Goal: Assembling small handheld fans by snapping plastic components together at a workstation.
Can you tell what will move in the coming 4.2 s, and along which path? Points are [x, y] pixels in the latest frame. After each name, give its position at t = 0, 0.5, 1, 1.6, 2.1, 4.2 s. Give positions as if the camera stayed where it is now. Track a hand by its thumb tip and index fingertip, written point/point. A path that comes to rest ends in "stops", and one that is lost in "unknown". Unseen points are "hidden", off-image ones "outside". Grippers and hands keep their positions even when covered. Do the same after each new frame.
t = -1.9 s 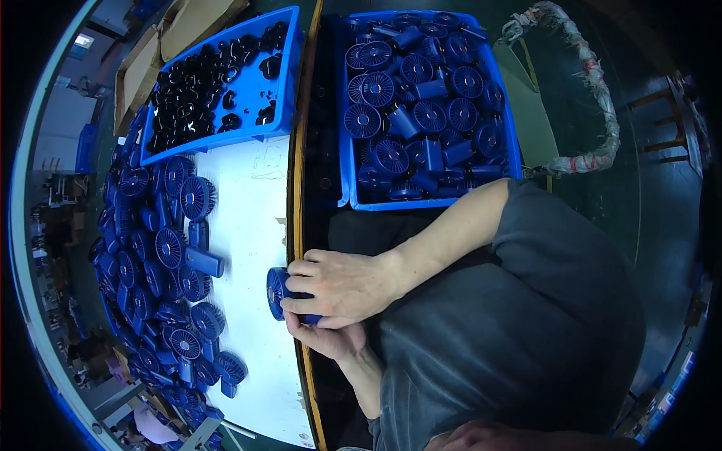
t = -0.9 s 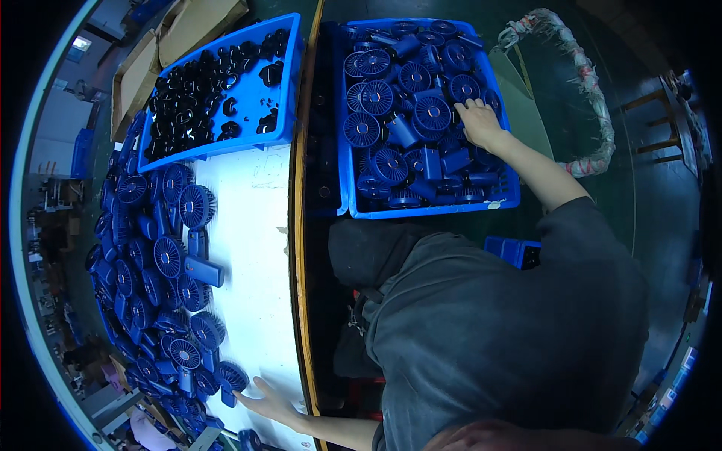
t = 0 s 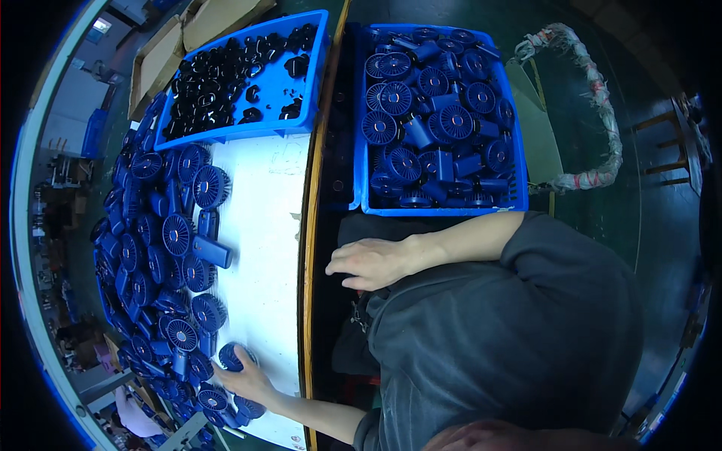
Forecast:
blue handheld fan: [233, 359] [258, 376] [290, 319] [264, 330] [252, 346] [429, 81]
left hand: [234, 350]/[211, 366] [233, 402]/[228, 352] [264, 327]/[281, 292] [312, 328]/[291, 316] [290, 309]/[274, 306] [240, 390]/[232, 411]
right hand: [349, 285]/[334, 273] [312, 315]/[284, 290] [326, 343]/[317, 320] [253, 88]/[246, 88] [302, 310]/[291, 300] [360, 272]/[349, 264]

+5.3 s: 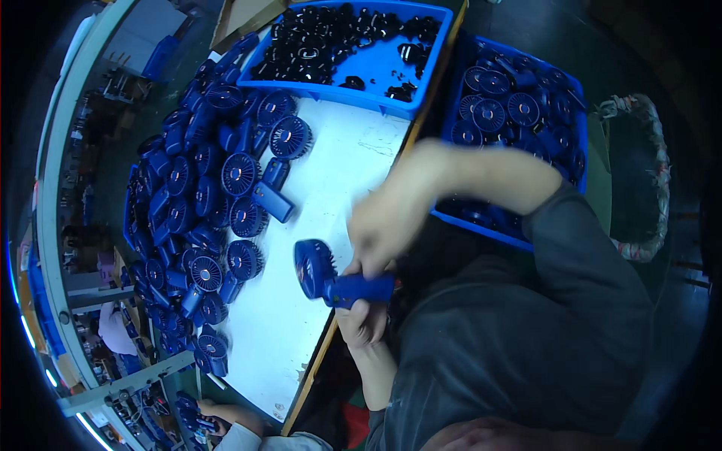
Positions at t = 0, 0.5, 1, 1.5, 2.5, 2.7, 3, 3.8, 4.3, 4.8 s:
blue handheld fan: [331, 277] [298, 293] [319, 283] [399, 268] [569, 234] [568, 231] [592, 228] [579, 233] [579, 233] hidden
left hand: [348, 309]/[343, 269] [351, 291]/[338, 279] [373, 270]/[360, 260] [366, 292]/[386, 260] [476, 261]/[460, 232] [490, 262]/[478, 232] [490, 252]/[482, 225] [438, 270]/[430, 247] [398, 323]/[387, 298] [324, 337]/[307, 309]
right hand: [363, 246]/[358, 233] [346, 63]/[343, 55] [387, 273]/[383, 270] [408, 305]/[394, 281] [549, 235]/[540, 248] [543, 239]/[543, 242] [561, 234]/[574, 221] [586, 243]/[594, 221] [496, 233]/[489, 227] [365, 239]/[356, 238]

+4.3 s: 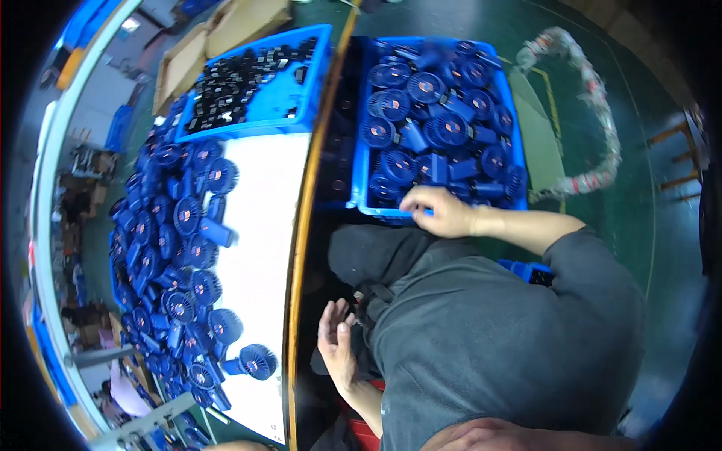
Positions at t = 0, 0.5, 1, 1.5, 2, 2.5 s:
left hand: [343, 323]/[332, 304] [277, 348]/[262, 327] [114, 345]/[102, 329] [44, 306]/[36, 306] unknown
right hand: [417, 213]/[407, 210] [282, 250]/[275, 251] [65, 197]/[62, 199] unknown

